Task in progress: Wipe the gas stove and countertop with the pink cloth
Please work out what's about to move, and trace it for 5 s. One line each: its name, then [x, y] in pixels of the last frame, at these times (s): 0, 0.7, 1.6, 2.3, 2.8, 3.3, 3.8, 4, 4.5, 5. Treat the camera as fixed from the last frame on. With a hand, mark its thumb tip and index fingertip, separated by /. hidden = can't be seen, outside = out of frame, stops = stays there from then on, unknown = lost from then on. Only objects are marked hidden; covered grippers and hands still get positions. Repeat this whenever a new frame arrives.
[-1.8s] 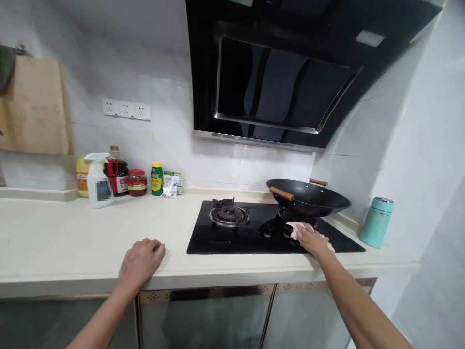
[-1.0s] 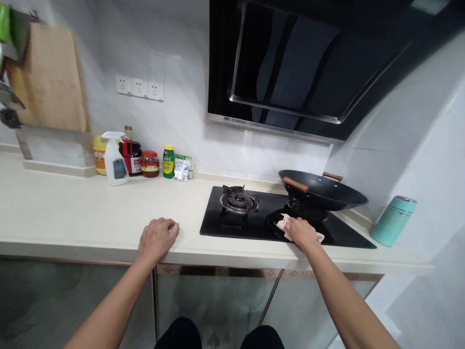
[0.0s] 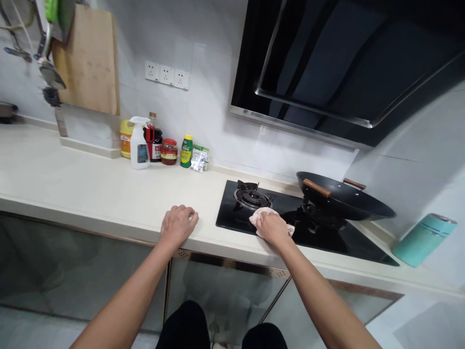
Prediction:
pink cloth with purple stripe: [267, 220] [214, 218] [301, 236] [229, 227] [318, 239] [338, 248] [250, 235] [239, 235] [254, 227] [208, 227]
right hand: [259, 221]/[262, 220] [200, 218]/[203, 214] [299, 241]/[301, 230] [219, 235]/[222, 224] [318, 242]/[319, 234] [331, 248]/[334, 243] [236, 251]/[244, 231] [229, 248]/[235, 231] [278, 217]/[276, 210] [212, 221]/[214, 208]

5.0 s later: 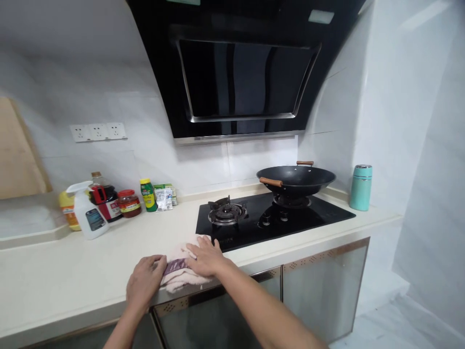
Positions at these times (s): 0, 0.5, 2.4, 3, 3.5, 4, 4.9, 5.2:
pink cloth with purple stripe: [185, 269] [223, 252] [158, 245] [186, 255] [148, 255] [187, 258] [178, 278] [174, 287]
left hand: [163, 257]/[164, 261] [225, 247]/[224, 240] [165, 236]/[157, 235] [193, 251]/[192, 243] [156, 246]/[151, 243] [197, 253]/[193, 246] unknown
right hand: [186, 260]/[188, 245] [227, 239]/[222, 234] unknown

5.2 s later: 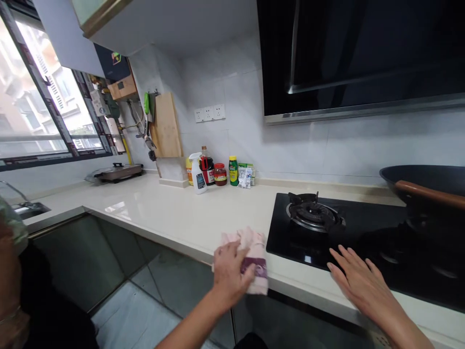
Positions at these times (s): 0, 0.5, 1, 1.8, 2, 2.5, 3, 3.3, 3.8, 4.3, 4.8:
pink cloth with purple stripe: [246, 259] [290, 275] [198, 244] [259, 263] [312, 282] [262, 266] [207, 243] [265, 264] [347, 286] [296, 273] [348, 292]
left hand: [251, 263]/[249, 248] [286, 307]/[287, 283] [196, 265]/[198, 240] [261, 286]/[262, 260] [316, 314]/[313, 278] [259, 284]/[261, 265] [210, 259]/[210, 240] [266, 290]/[268, 262] [345, 309]/[354, 290] [273, 238]/[271, 236] [273, 242]/[270, 239]

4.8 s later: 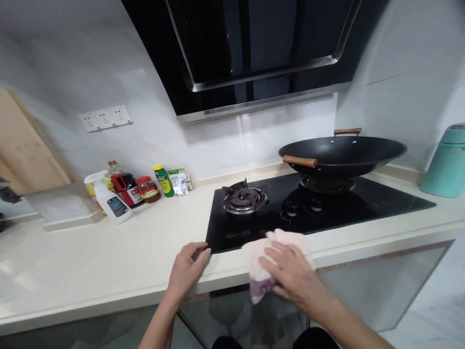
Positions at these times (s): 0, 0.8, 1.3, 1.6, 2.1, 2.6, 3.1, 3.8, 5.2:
pink cloth with purple stripe: [273, 260] [323, 252] [236, 279] [292, 252] [345, 222] [296, 233] [243, 246] [258, 252] [281, 193]
left hand: [208, 249]/[208, 246] [214, 250]/[213, 247] [206, 248]/[208, 248] [209, 249]/[210, 248] [208, 250]/[210, 248] [209, 251]/[211, 249] [203, 246]/[206, 242] [195, 243]/[202, 243] [209, 250]/[208, 246]
right hand: [272, 280]/[262, 261] [313, 270]/[300, 246] [224, 281]/[227, 267] [288, 230]/[288, 229] [339, 199]/[357, 196] unknown

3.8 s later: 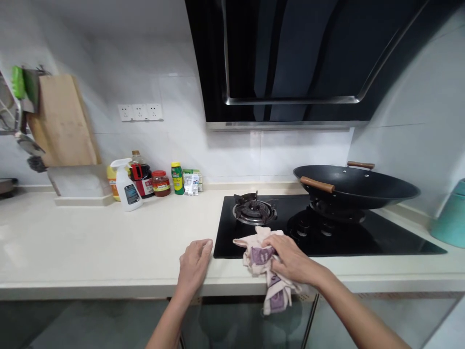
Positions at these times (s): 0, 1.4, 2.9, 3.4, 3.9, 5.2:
pink cloth with purple stripe: [267, 264] [289, 211] hidden [289, 207] [308, 213] [417, 235]
left hand: [208, 243]/[212, 244] [220, 252]/[218, 248] [222, 252]/[217, 248] stops
right hand: [275, 262]/[262, 251] [286, 207]/[286, 201] unknown

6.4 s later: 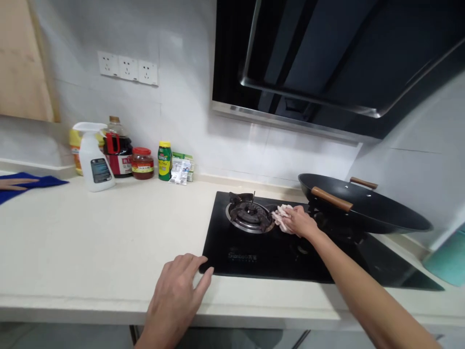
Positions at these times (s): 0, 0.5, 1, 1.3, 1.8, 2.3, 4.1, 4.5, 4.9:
pink cloth with purple stripe: [284, 218] [289, 214] [289, 216] [281, 222] [280, 233] [272, 243] outside outside outside
left hand: [209, 269]/[207, 263] [212, 273]/[209, 261] [210, 268]/[207, 260] [209, 267]/[206, 261] [205, 267]/[205, 263] [205, 266]/[205, 263] [207, 260]/[200, 257] stops
right hand: [284, 218]/[283, 210] [282, 216]/[279, 205] [281, 217]/[279, 210] [288, 230]/[277, 221] [289, 244]/[273, 233] [275, 257]/[261, 246] outside outside outside

